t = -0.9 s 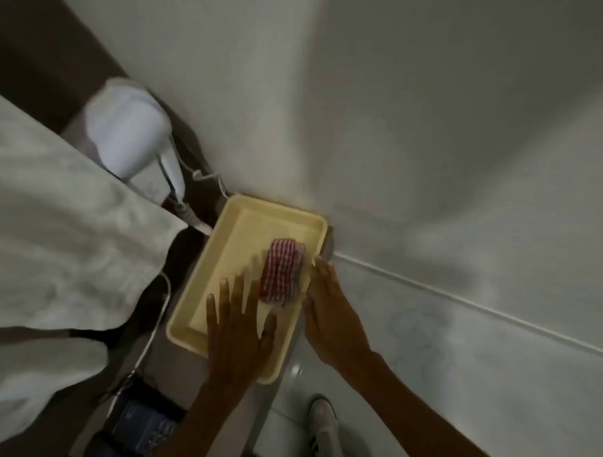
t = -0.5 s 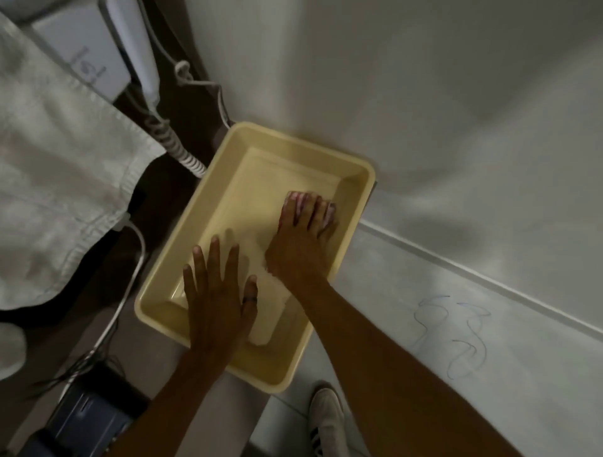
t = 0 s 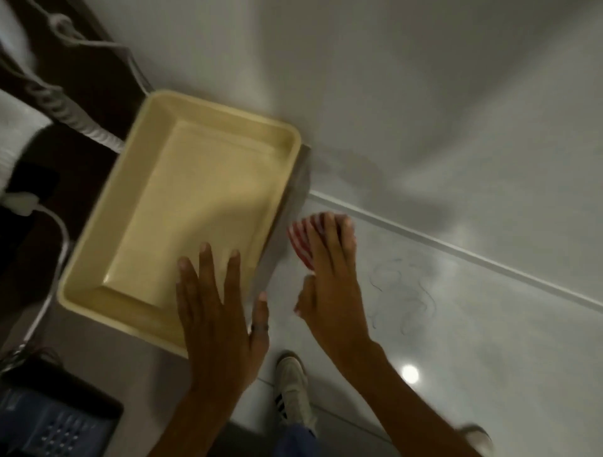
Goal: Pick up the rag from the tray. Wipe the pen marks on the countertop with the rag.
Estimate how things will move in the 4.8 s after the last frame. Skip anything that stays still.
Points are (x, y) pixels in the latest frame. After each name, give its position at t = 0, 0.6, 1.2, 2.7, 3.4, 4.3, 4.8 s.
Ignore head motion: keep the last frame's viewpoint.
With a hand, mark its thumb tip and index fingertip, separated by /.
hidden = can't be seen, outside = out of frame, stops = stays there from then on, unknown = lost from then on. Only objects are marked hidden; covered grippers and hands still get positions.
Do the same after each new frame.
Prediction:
red and white checkered rag: (318, 245) (434, 354) (422, 341) (439, 288) (405, 274) (390, 317) (380, 321)
left hand: (262, 295)/(227, 251) (363, 337)/(359, 311) (350, 302)/(346, 283) stops
right hand: (314, 275)/(323, 224) (422, 368)/(431, 338) (400, 336)/(412, 316) (422, 274)/(434, 259) (389, 267)/(401, 249) (372, 316)/(381, 296) (369, 334)/(360, 315)

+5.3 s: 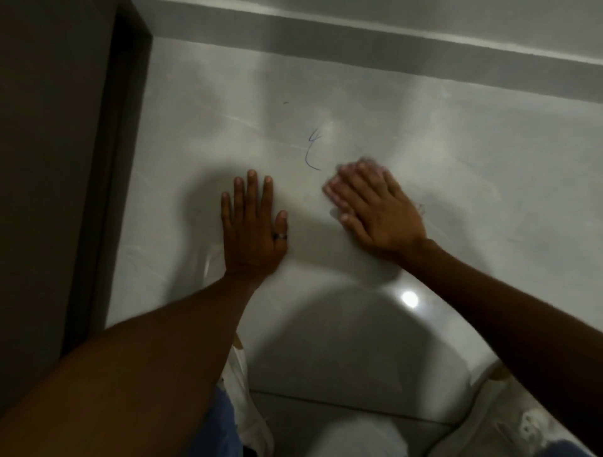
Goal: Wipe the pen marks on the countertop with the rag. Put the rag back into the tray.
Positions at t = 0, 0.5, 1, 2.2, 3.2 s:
red and white checkered rag: (369, 195) (336, 148) (313, 174) (361, 275) hidden
left hand: (278, 209)/(260, 175) (278, 211)/(260, 177) (276, 210)/(259, 177) (275, 214)/(261, 190) unknown
right hand: (339, 213)/(330, 180) (303, 150)/(311, 115) (283, 191)/(275, 155) (357, 255)/(365, 225) unknown

